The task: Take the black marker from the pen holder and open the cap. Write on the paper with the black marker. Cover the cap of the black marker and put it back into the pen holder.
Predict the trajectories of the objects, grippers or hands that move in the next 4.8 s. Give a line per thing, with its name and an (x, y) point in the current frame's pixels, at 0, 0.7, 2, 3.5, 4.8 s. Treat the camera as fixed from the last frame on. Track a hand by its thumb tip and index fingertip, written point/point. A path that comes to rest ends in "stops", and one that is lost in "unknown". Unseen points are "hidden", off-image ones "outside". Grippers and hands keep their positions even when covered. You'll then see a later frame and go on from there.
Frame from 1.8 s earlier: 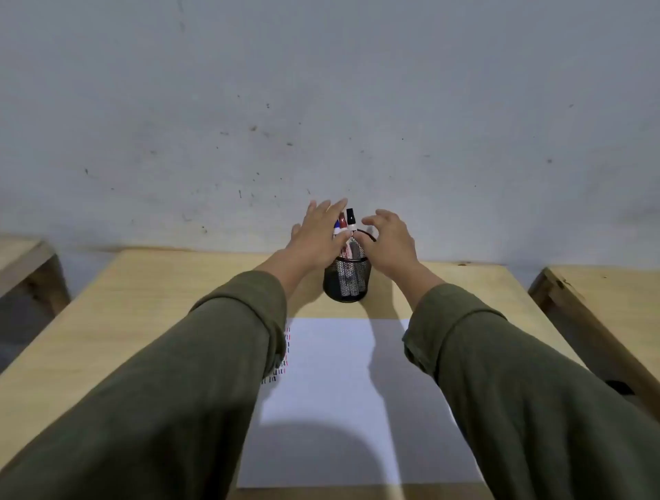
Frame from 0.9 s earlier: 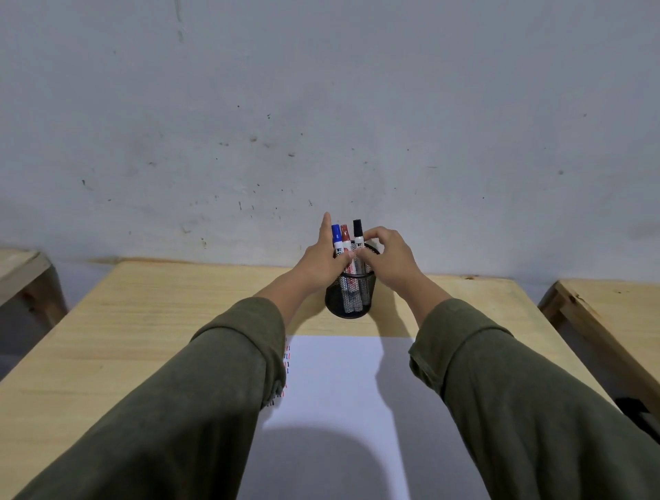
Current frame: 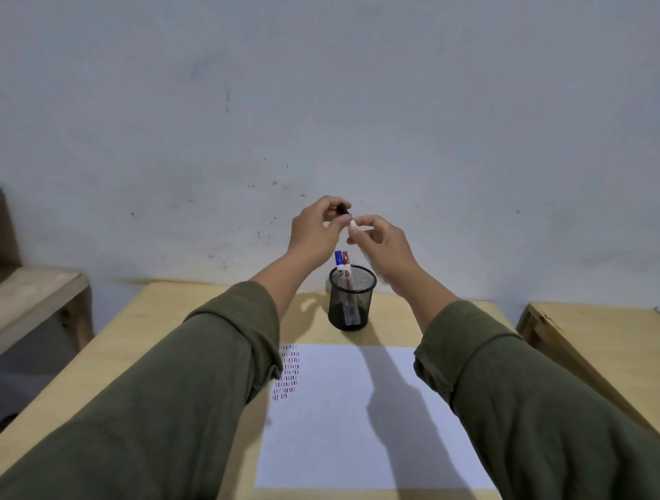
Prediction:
black marker: (357, 231) (391, 258) (322, 356) (330, 378) (354, 308)
black marker cap: (342, 209) (336, 257) (228, 367) (240, 382) (293, 308)
left hand: (347, 216)/(352, 206) (336, 251)/(346, 252) (236, 363)/(236, 366) (270, 411)/(230, 359) (280, 308)/(292, 303)
right hand: (350, 227)/(350, 226) (358, 242)/(354, 250) (292, 353)/(289, 356) (304, 384)/(303, 391) (320, 303)/(320, 307)

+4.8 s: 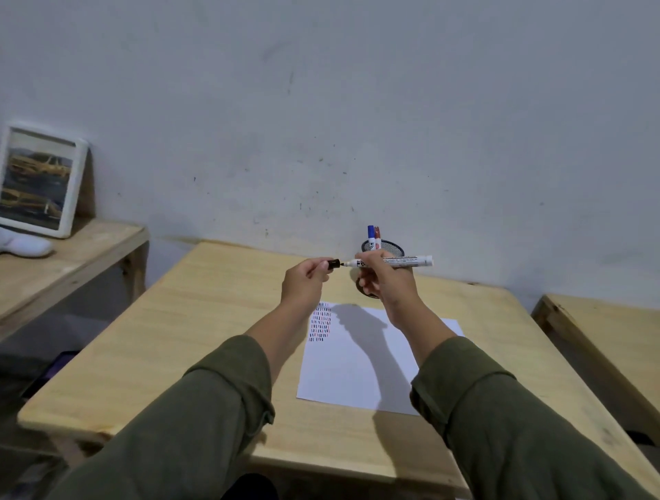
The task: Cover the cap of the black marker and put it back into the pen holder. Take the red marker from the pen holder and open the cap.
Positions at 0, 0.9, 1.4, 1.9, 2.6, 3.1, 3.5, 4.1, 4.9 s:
black marker: (390, 262) (405, 249) (401, 246) (398, 262) (403, 220) (390, 249) (381, 258) stops
red marker: (378, 250) (378, 250) (378, 250) (378, 250) (378, 250) (378, 250) (378, 250) (390, 241) (381, 212)
black marker cap: (333, 264) (357, 253) (357, 248) (375, 229) (406, 194) (390, 226) (379, 230) stops
red marker cap: (377, 232) (377, 232) (377, 232) (377, 232) (377, 232) (377, 232) (377, 232) (397, 219) (352, 198)
left hand: (323, 262)/(332, 260) (353, 248)/(363, 248) (352, 249)/(358, 240) (368, 226)/(370, 216) (378, 247)/(368, 234) (376, 247)/(367, 236) (377, 246)/(366, 236) (376, 239)/(364, 233) (354, 189)/(353, 190)
right hand: (359, 258)/(360, 261) (374, 244)/(373, 250) (376, 245)/(369, 242) (388, 247)/(380, 237) (391, 215)/(405, 183) (387, 243)/(387, 218) (385, 243)/(377, 224) (391, 228)/(404, 202) (390, 213)/(396, 201)

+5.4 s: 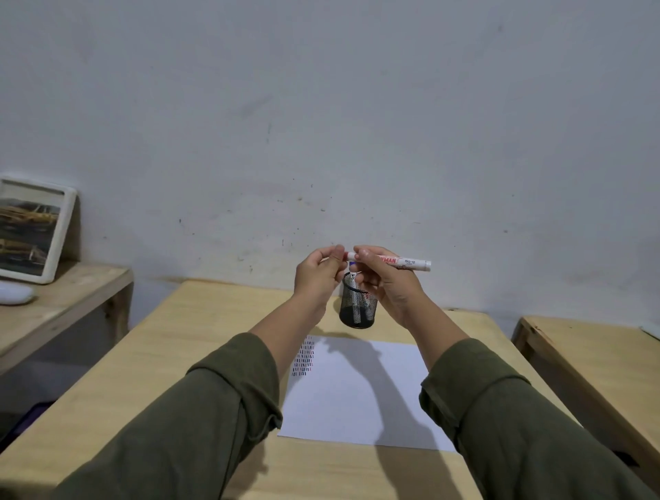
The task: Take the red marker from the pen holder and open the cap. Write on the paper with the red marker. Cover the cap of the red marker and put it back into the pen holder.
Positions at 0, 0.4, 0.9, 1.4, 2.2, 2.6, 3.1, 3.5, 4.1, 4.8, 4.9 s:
red marker: (387, 261) (385, 266) (384, 276) (358, 327) (349, 350) (347, 353) (344, 355) (344, 356) (354, 344) (379, 292) (380, 289)
red marker cap: (342, 255) (340, 263) (313, 275) (278, 344) (278, 359) (277, 360) (277, 360) (277, 360) (302, 328) (332, 291) (337, 289)
left hand: (341, 247)/(344, 250) (336, 259)/(344, 259) (308, 261)/(318, 276) (284, 347)/(283, 347) (284, 363)/(268, 339) (296, 383)/(260, 339) (297, 384)/(259, 339) (297, 382)/(259, 338) (283, 347)/(287, 345) (326, 283)/(330, 287) (331, 280)/(337, 285)
right hand: (359, 253)/(353, 252) (356, 259)/(351, 260) (358, 271)/(354, 271) (330, 326)/(328, 327) (321, 351)/(320, 352) (324, 361)/(323, 362) (320, 365)/(321, 368) (321, 364)/(321, 367) (329, 349)/(328, 351) (356, 288)/(351, 287) (358, 285)/(352, 285)

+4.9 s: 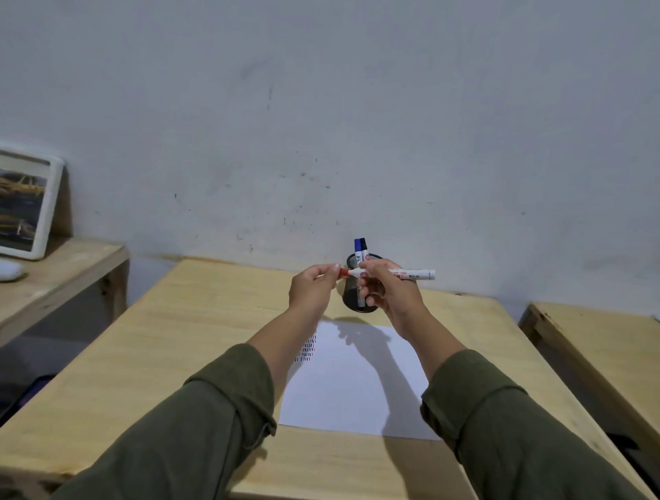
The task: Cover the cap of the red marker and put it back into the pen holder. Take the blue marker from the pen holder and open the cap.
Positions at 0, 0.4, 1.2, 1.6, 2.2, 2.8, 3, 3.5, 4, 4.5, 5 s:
red marker: (389, 273) (395, 260) (394, 263) (361, 261) (396, 244) (376, 241) (375, 256) (370, 271) stops
blue marker: (360, 270) (360, 270) (360, 270) (360, 270) (360, 270) (360, 270) (360, 270) (360, 270) (360, 270) (364, 270) (378, 231)
red marker cap: (342, 272) (351, 263) (350, 258) (326, 246) (401, 212) (378, 215) (376, 229) (367, 243) stops
blue marker cap: (358, 244) (358, 244) (358, 244) (358, 244) (358, 244) (358, 244) (358, 244) (358, 244) (358, 244) (363, 247) (383, 208)
left hand: (336, 262)/(342, 268) (346, 252)/(351, 264) (348, 250)/(349, 252) (323, 240)/(326, 236) (354, 246)/(344, 239) (363, 264)/(352, 249) (364, 264)/(353, 250) (363, 266)/(350, 252) (362, 267)/(350, 252) (362, 267)/(348, 252) (364, 232)/(352, 225)
right hand: (365, 268)/(359, 268) (370, 257)/(363, 258) (366, 253)/(360, 254) (374, 252)/(356, 254) (396, 233)/(400, 194) (374, 232)/(374, 205) (371, 242)/(371, 220) (367, 250)/(358, 228) (365, 255)/(360, 231) (360, 259)/(361, 238) (379, 221)/(393, 193)

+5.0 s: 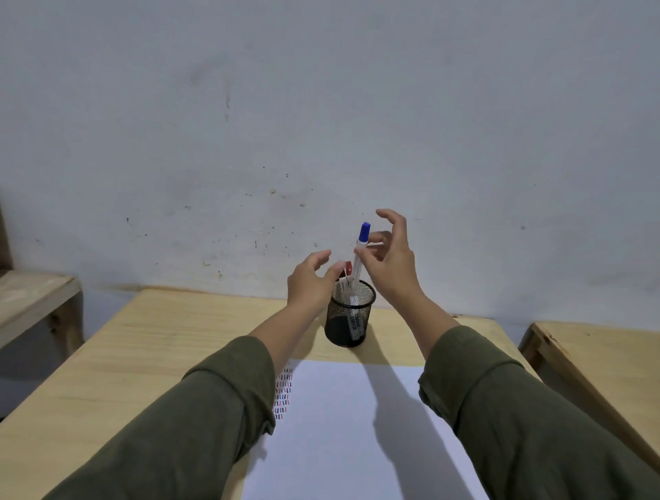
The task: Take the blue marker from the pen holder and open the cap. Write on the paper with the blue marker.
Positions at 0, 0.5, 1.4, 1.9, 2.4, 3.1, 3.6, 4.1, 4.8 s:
blue marker: (359, 259) (359, 301) (369, 294) (374, 299) (360, 316) (328, 374) (333, 387) stops
blue marker cap: (364, 232) (333, 278) (317, 296) (321, 303) (271, 314) (246, 383) (244, 391) stops
left hand: (343, 260)/(330, 250) (326, 262)/(333, 258) (319, 295)/(325, 285) (313, 297)/(326, 299) (275, 309)/(272, 311) (254, 389)/(245, 382) (267, 423)/(232, 370) stops
right hand: (359, 248)/(375, 215) (339, 290)/(347, 253) (358, 288)/(348, 288) (357, 294)/(341, 297) (341, 313)/(326, 306) (299, 379)/(288, 377) (303, 401)/(299, 410) stops

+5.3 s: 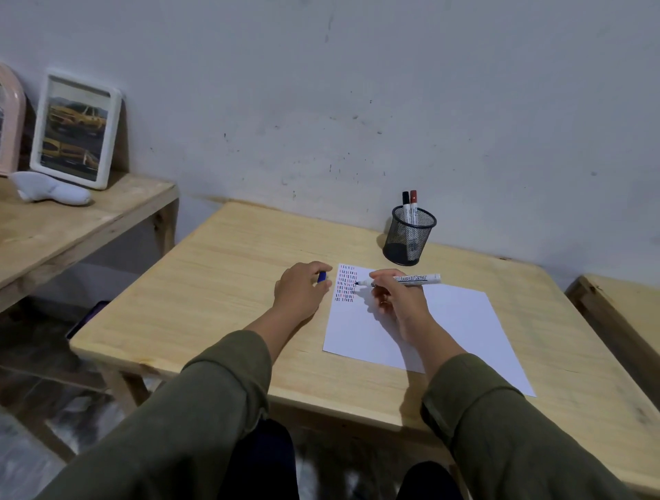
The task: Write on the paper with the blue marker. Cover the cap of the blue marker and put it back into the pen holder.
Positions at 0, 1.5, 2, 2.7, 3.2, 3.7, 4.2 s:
blue marker: (399, 280) (445, 211) (417, 203) (434, 201) (434, 183) (413, 214) (403, 222)
blue marker cap: (322, 276) (400, 207) (382, 193) (433, 167) (441, 154) (416, 188) (401, 196)
left hand: (329, 280)/(331, 268) (394, 203)/(395, 204) (376, 188)/(378, 184) (412, 178)/(407, 173) (408, 213)/(398, 198) stops
right hand: (375, 280)/(371, 280) (415, 201)/(409, 204) (439, 191)/(414, 194) (418, 206)/(437, 160) (424, 187)/(443, 143) (410, 211)/(415, 182) (413, 207)/(408, 185)

